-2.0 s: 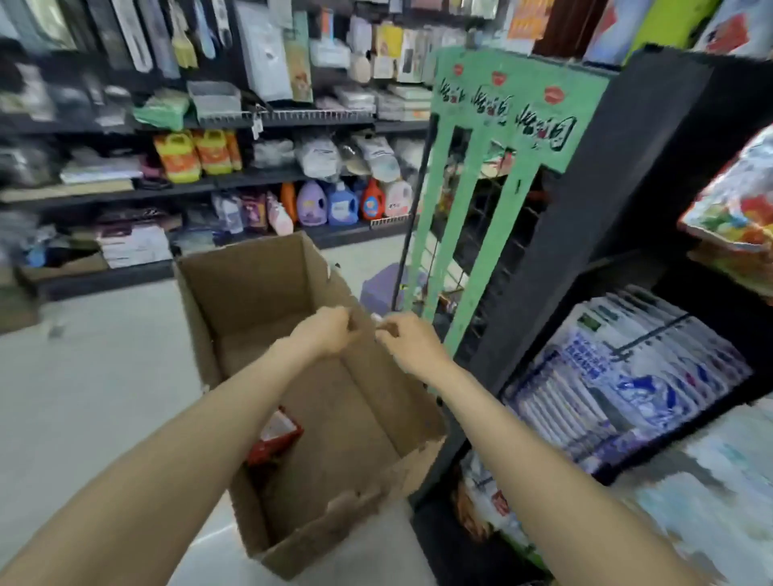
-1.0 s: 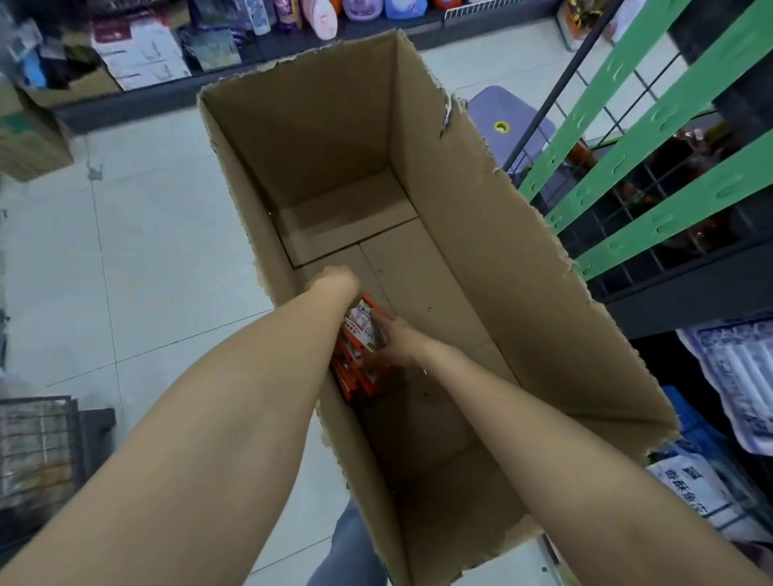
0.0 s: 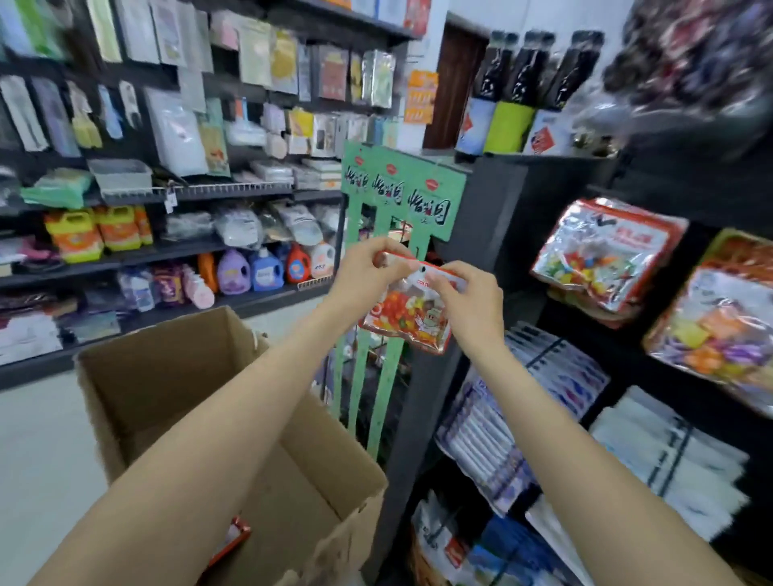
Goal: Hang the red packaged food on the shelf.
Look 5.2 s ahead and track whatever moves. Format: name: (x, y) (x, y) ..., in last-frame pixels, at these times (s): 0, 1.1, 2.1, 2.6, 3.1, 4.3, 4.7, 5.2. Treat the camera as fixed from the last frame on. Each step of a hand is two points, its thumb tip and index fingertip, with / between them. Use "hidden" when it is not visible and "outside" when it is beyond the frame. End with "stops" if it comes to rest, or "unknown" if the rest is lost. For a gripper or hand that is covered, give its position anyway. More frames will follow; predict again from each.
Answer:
red jelly bean packet: (409, 311) (616, 247) hidden hidden hidden hidden hidden hidden
red jelly bean packet: (230, 539) (230, 539) (230, 539) (205, 538) (231, 470) (582, 256) (593, 253) (589, 266)
left hand: (413, 265)/(410, 264) (595, 216)/(595, 213) (271, 412)/(260, 419) unknown
right hand: (429, 268)/(426, 280) (607, 266)/(630, 223) (293, 406)/(284, 407) (207, 554)/(218, 506) (238, 477)/(240, 489) (609, 211)/(602, 203) (628, 203)/(612, 200) (627, 221)/(613, 216)

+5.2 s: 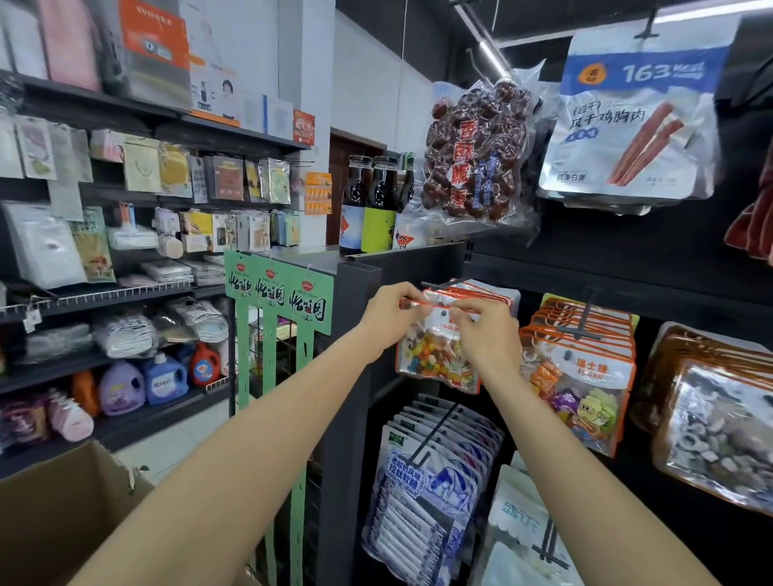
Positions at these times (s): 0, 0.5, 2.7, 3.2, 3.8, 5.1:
red jelly bean packet: (438, 346) (438, 334) hidden (393, 347) hidden hidden
red jelly bean packet: hidden hidden outside (173, 467) (418, 340) (440, 324)
left hand: (429, 304)/(427, 305) (423, 295)/(426, 295) outside (181, 435)/(163, 443) (401, 309)/(416, 286) (422, 336)/(431, 302)
right hand: (459, 304)/(451, 300) (468, 293)/(460, 288) outside (198, 437)/(204, 448) (445, 300)/(450, 298) (450, 353)/(461, 312)

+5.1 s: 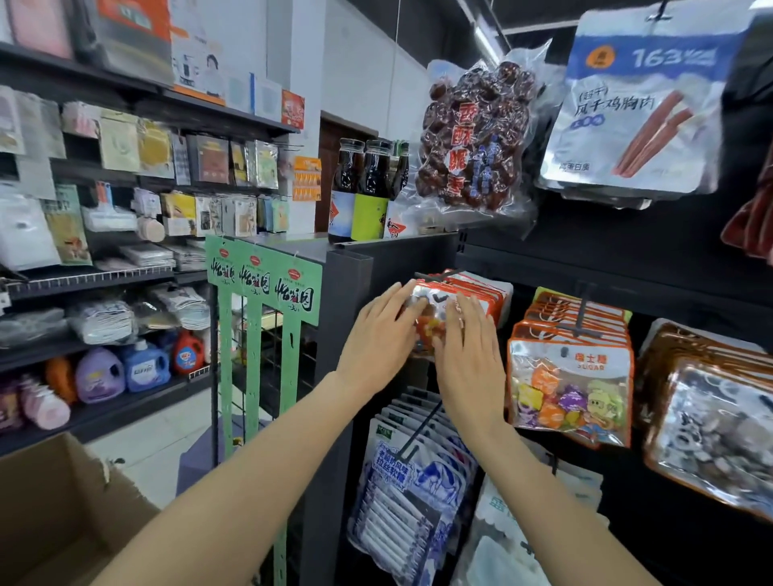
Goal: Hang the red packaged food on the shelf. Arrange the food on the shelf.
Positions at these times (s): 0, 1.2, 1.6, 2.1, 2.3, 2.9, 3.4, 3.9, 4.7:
red jelly bean packet: (434, 318) hidden hidden hidden hidden (415, 331) hidden hidden hidden
red jelly bean packet: hidden outside outside outside outside (281, 380) (427, 330) (430, 333) (429, 327)
left hand: (414, 329)/(423, 295) outside outside outside (45, 564)/(44, 584) (283, 335)/(271, 335) (411, 289)/(410, 284) (420, 317)/(401, 270) (419, 289)/(418, 267)
right hand: (442, 347)/(455, 305) outside outside outside outside (321, 357)/(324, 337) (456, 307)/(465, 285) (443, 336)/(468, 291) (426, 353)/(470, 280)

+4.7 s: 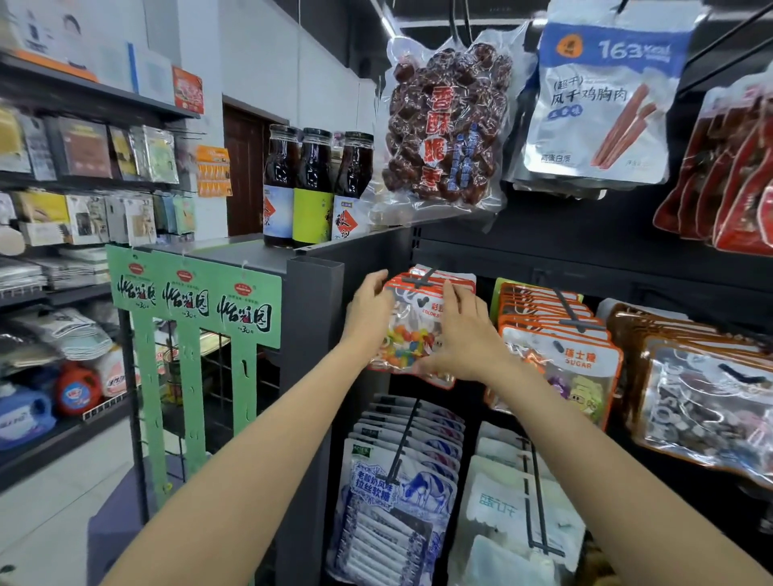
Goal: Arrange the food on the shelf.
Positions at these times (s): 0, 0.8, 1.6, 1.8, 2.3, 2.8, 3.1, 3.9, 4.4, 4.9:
red jelly bean packet: (413, 333) (425, 344) (418, 347) (420, 347) (418, 345) (419, 341) (417, 341) (420, 339) (417, 338) (444, 335)
left hand: (394, 293)/(387, 268) (432, 282)/(426, 291) (432, 275)/(422, 276) (429, 273)/(423, 272) (427, 267)/(428, 263) (422, 290)/(418, 293) (431, 284)/(425, 289) (425, 281)/(430, 285) (412, 301)/(432, 281) (456, 285)/(460, 277)
right hand: (411, 363)/(446, 279) (448, 285)/(447, 298) (450, 281)/(455, 285) (450, 282)/(457, 285) (457, 273)/(455, 273) (452, 282)/(449, 294) (453, 284)/(452, 293) (448, 284)/(447, 307) (436, 312)/(441, 293) (516, 265)/(507, 258)

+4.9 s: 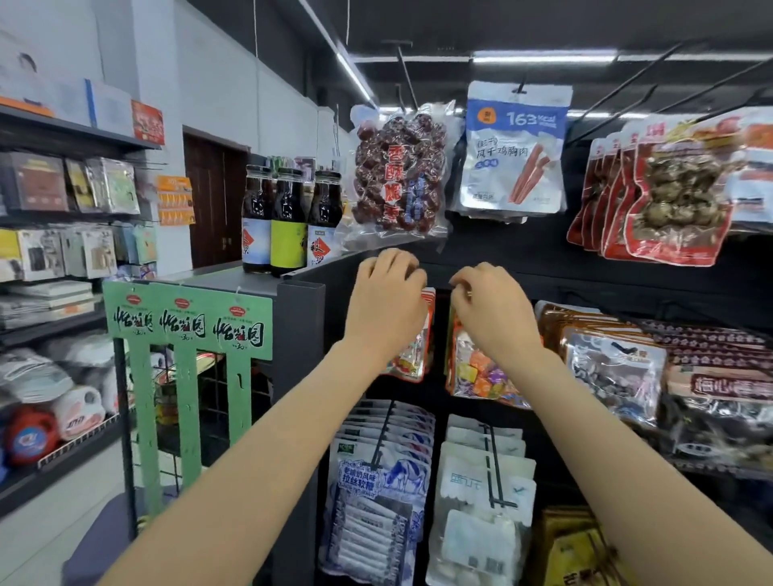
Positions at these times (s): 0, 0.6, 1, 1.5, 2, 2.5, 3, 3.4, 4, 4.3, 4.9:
left hand: (415, 295)/(418, 289) (498, 375)/(486, 315) (497, 372)/(490, 314) (480, 327)/(484, 304) (479, 314)/(473, 308) (479, 308)/(476, 307) (479, 310)/(474, 308) (477, 305)/(473, 319) (468, 299)/(467, 307) (477, 297)/(473, 301) (481, 297)/(477, 303)
right hand: (458, 278)/(452, 273) (496, 365)/(507, 309) (497, 361)/(508, 311) (493, 355)/(505, 322) (509, 321)/(505, 316) (512, 309)/(509, 317) (506, 311)/(509, 329) (510, 306)/(511, 316) (498, 299)/(494, 306) (496, 295)/(493, 307) (494, 295)/(496, 310)

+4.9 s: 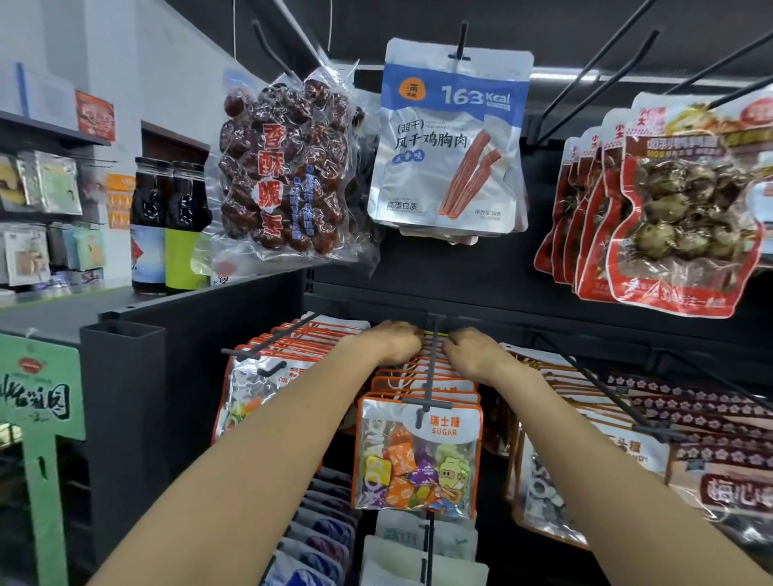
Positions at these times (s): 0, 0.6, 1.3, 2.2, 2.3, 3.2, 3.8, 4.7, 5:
brown-edged stone candy packet: (586, 481) (586, 481) (599, 486) (566, 468) (564, 469) (551, 469) (568, 474) (619, 492) (632, 503)
left hand: (422, 338)/(420, 344) (471, 330)/(472, 333) (591, 493)/(562, 374) (535, 364)/(522, 358) (532, 369)/(518, 370) (530, 353)/(516, 349) (559, 351)/(542, 347) (627, 494)/(591, 384) (597, 456)/(608, 382)
right hand: (440, 336)/(444, 355) (494, 326)/(477, 321) (602, 479)/(587, 386) (589, 373)/(570, 368) (595, 372)/(571, 364) (564, 357)/(558, 360) (569, 357)/(557, 346) (616, 470)/(606, 386) (650, 449)/(622, 389)

